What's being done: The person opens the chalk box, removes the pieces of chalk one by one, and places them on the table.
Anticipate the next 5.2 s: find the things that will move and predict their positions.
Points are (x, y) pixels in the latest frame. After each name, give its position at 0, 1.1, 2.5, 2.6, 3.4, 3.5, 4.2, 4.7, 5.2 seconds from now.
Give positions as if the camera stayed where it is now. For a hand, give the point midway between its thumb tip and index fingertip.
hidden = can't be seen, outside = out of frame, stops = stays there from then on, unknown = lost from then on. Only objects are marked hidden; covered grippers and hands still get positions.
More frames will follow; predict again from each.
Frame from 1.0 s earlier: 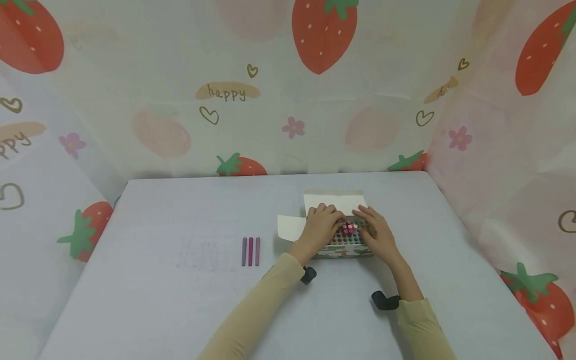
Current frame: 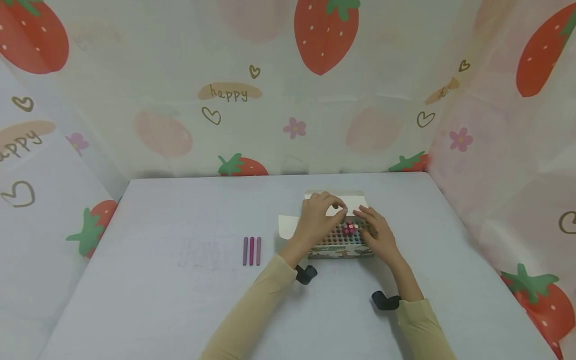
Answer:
purple chalk stick: (345, 215) (294, 228) (234, 249) (234, 250) stops
left hand: (338, 208) (289, 211) (234, 228) (234, 229) (237, 232) stops

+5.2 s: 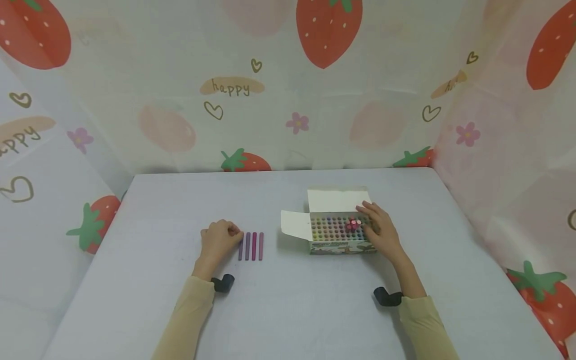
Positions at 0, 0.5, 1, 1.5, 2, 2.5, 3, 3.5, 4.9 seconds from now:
mauve pink chalk stick: hidden hidden hidden hidden hidden hidden hidden (350, 221) (308, 215)
left hand: (240, 229) (240, 228) (241, 229) (242, 228) (278, 206) (324, 218) (339, 219) (341, 218) (301, 206)

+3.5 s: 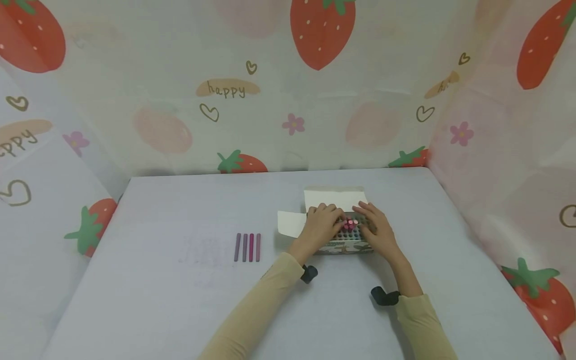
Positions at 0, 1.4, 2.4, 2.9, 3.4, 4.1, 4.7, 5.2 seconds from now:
mauve pink chalk stick: (347, 221) (304, 215) (260, 224) (240, 237) (231, 251) stops
left hand: (338, 218) (297, 206) (254, 214) (238, 222) (231, 231) (233, 230) stops

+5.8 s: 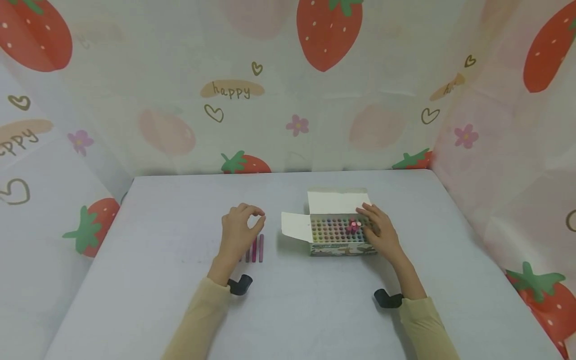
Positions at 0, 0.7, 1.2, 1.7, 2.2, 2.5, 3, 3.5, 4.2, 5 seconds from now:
crimson chalk stick: hidden hidden hidden (349, 226) (350, 226) (351, 223) (342, 218) (328, 209) (303, 203) (275, 204)
left hand: (262, 214) (308, 218) (330, 224) (341, 226) (344, 221) (344, 216) (335, 211) (321, 202) (297, 194) (269, 194)

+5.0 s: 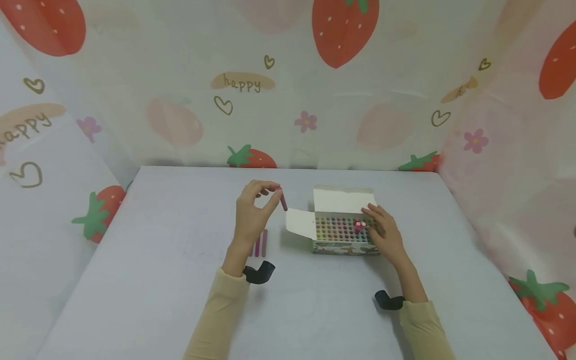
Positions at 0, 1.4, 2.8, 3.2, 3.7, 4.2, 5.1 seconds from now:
crimson chalk stick: (283, 200) (231, 236) stops
left hand: (276, 190) (232, 218) (235, 222) (235, 218) (254, 205) (307, 211) (348, 218)

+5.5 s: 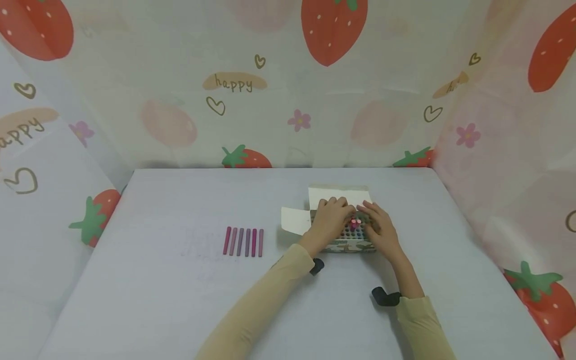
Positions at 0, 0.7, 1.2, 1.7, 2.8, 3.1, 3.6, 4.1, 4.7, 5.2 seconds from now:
dusty red chalk stick: (354, 214) (355, 212) (355, 210) (353, 209) (328, 210) (316, 214) (294, 219) (271, 224) (236, 234) (219, 246)
left hand: (346, 213) (346, 213) (347, 210) (345, 207) (322, 203) (311, 206) (289, 210) (266, 216) (234, 221) (221, 225)

